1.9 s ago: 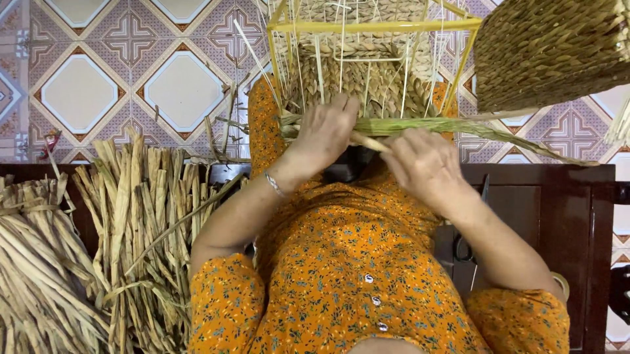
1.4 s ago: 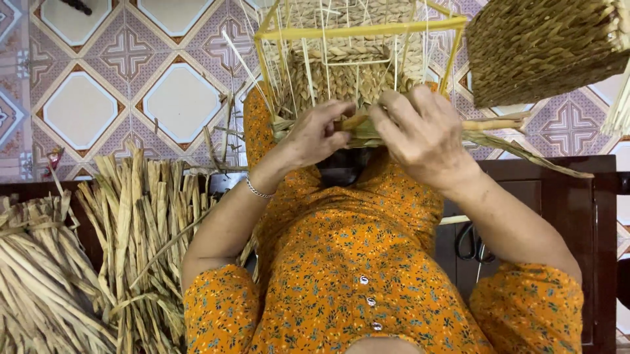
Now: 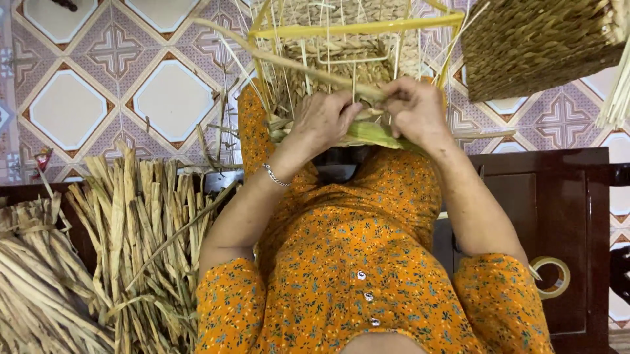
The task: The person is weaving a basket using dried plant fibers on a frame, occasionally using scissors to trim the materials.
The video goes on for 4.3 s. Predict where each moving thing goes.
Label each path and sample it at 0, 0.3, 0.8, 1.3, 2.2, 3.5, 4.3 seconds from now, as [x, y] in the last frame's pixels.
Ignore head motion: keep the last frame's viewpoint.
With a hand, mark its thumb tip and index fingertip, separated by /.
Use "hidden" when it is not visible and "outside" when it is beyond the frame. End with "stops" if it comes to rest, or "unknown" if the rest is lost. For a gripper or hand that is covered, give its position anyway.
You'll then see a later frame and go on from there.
wide greenish fiber strand: [384, 137] [396, 161] [400, 159] [409, 155] [392, 145] [489, 164] [428, 128]
long tan fiber strand: [305, 71] [299, 72] [344, 79] [418, 89] [478, 130] [402, 176] [392, 149]
left hand: [359, 107]/[347, 115] [357, 104]/[345, 123] [355, 101]/[343, 120] [354, 101]/[341, 115] [351, 110]/[366, 107] [362, 127]/[357, 122] [365, 109]/[372, 113]
right hand: [389, 107]/[380, 98] [381, 117]/[378, 112] [420, 124]/[414, 123] [475, 114]/[462, 118] [404, 155]/[419, 146] [392, 122]/[406, 111] [399, 162]/[418, 136]

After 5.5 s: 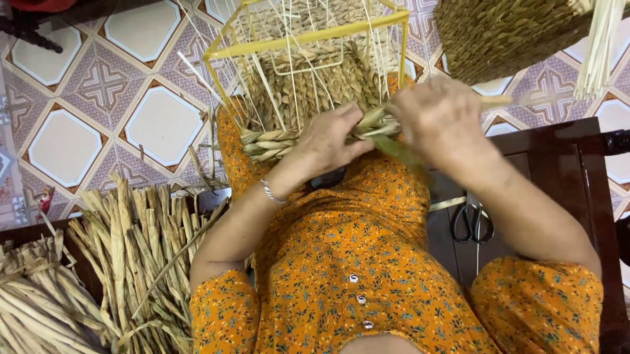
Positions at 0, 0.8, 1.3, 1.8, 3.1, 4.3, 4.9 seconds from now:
partly woven basket with yellow frame: [310, 81] [307, 77] [306, 78] [305, 77] [300, 76] [298, 89] [299, 89]
wide greenish fiber strand: [399, 150] [397, 157] [390, 146] [520, 131] [454, 124] [413, 149] [413, 149]
long tan fiber strand: [487, 102] [373, 120] [393, 121] [488, 46] [421, 166] [377, 43] [406, 115]
left hand: [370, 147]/[365, 129] [355, 114]/[352, 116] [354, 105]/[360, 93] [379, 150]/[385, 122] [371, 106]/[369, 80] [370, 122]/[376, 115] [393, 115]/[380, 123]
right hand: [386, 106]/[400, 103] [378, 120]/[399, 116] [391, 160]/[407, 139] [407, 110]/[420, 99] [399, 149]/[404, 126] [392, 95]/[388, 72] [435, 86]/[426, 95]

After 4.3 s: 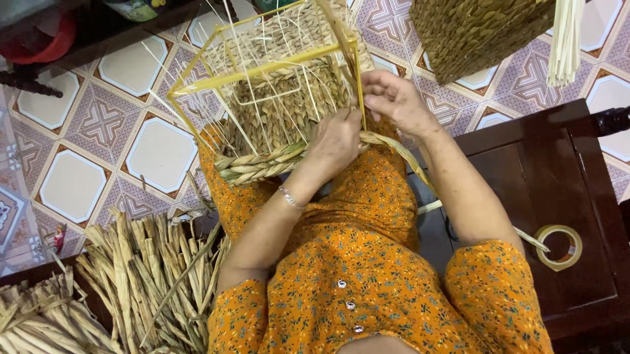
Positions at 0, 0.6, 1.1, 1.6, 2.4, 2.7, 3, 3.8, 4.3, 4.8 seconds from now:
partly woven basket with yellow frame: [276, 103] [276, 103] [229, 98] [175, 101] [277, 80] [288, 97] [302, 98] [289, 91] [290, 93] [283, 91]
wide greenish fiber strand: [396, 147] [395, 147] [370, 173] [193, 227] [259, 206] [263, 218] [269, 226] [282, 186] [245, 107] [258, 78]
long tan fiber strand: [345, 49] [385, 114] [394, 77] [178, 92] [247, 85] [268, 107] [278, 115] hidden hidden [287, 170]
left hand: [350, 126]/[355, 118] [371, 116]/[360, 125] [310, 109]/[311, 121] [95, 156]/[97, 167] [200, 135]/[201, 140] [213, 148]/[203, 143] [218, 152]/[211, 141] [225, 158]/[228, 153] [226, 148]/[223, 149] [237, 158]/[229, 157]
right hand: [367, 97]/[360, 75] [410, 82]/[403, 92] [470, 74]/[453, 74] [294, 75]/[302, 73] [379, 82]/[392, 62] [375, 106]/[384, 89] [257, 164]/[248, 160] [243, 155]/[244, 145] [242, 162]/[239, 160] [230, 135]/[234, 133]

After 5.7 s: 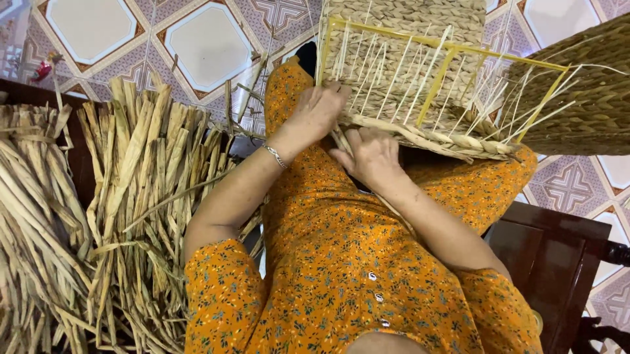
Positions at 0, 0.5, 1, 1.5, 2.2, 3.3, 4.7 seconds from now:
partly woven basket with yellow frame: [431, 93] [433, 94] [433, 92] [434, 94] [407, 94] [419, 94] [429, 96]
wide greenish fiber strand: [394, 128] [436, 162] [390, 152] [363, 139] hidden [367, 147] [359, 134]
long tan fiber strand: [384, 202] [355, 110] [429, 150] hidden hidden hidden hidden
slender tan fiber strand: hidden hidden hidden hidden hidden [376, 154] [425, 111]
left hand: [336, 102]/[342, 88] [337, 117]/[350, 110] [351, 115]/[352, 108] [342, 110]/[339, 103] [211, 120]/[206, 113] [309, 135]/[310, 128] [341, 102]/[345, 82]
right hand: [336, 152]/[353, 140] [376, 109]/[370, 104] [370, 114]/[381, 121] [360, 118]/[378, 122] [348, 132]/[344, 112] [430, 123]/[421, 125] [365, 144]/[377, 136]

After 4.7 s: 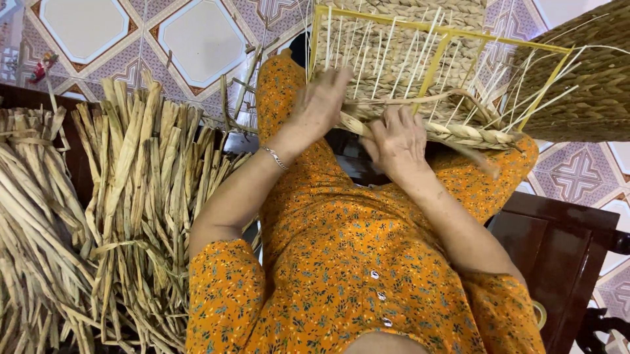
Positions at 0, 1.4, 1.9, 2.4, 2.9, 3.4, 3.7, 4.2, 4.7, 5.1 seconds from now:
slender tan fiber strand: [423, 99] [414, 189] [468, 163] [497, 125] [471, 124] [459, 171] [443, 180] [422, 192] [412, 160] [406, 139]
left hand: [338, 94]/[341, 73] [350, 95]/[349, 77] [349, 117]/[369, 102] [361, 124]/[363, 121] [362, 115]/[358, 117] [366, 99]/[365, 81] [365, 104]/[373, 97] [385, 139]/[386, 113] [373, 112]/[376, 114] [377, 94]/[387, 79]
right hand: [363, 135]/[375, 127] [376, 123]/[389, 113] [397, 127]/[400, 125] [395, 117]/[404, 121] [380, 117]/[399, 104] [387, 136]/[401, 125] [410, 134]/[419, 125] [416, 110]/[424, 116] [398, 114]/[417, 108] [403, 145]/[424, 122]

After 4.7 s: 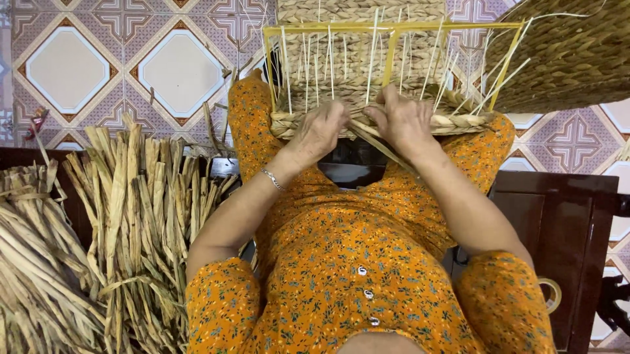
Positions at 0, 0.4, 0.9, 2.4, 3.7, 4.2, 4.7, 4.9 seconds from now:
slender tan fiber strand: [389, 154] [378, 135] [461, 123] [392, 138] [427, 147] [421, 146] [414, 144] [414, 144]
left hand: [343, 114]/[345, 115] [345, 96]/[352, 80] [354, 128]/[371, 109] [363, 100]/[362, 84] [361, 111]/[366, 105] [381, 101]/[369, 101] [278, 112]/[273, 104] [279, 131]/[259, 109]
right hand: [368, 112]/[385, 103] [373, 142]/[388, 117] [396, 115]/[389, 103] [394, 128]/[405, 124] [387, 96]/[392, 88] [392, 121]/[405, 128] [480, 118]/[485, 120] [471, 126]/[481, 116]

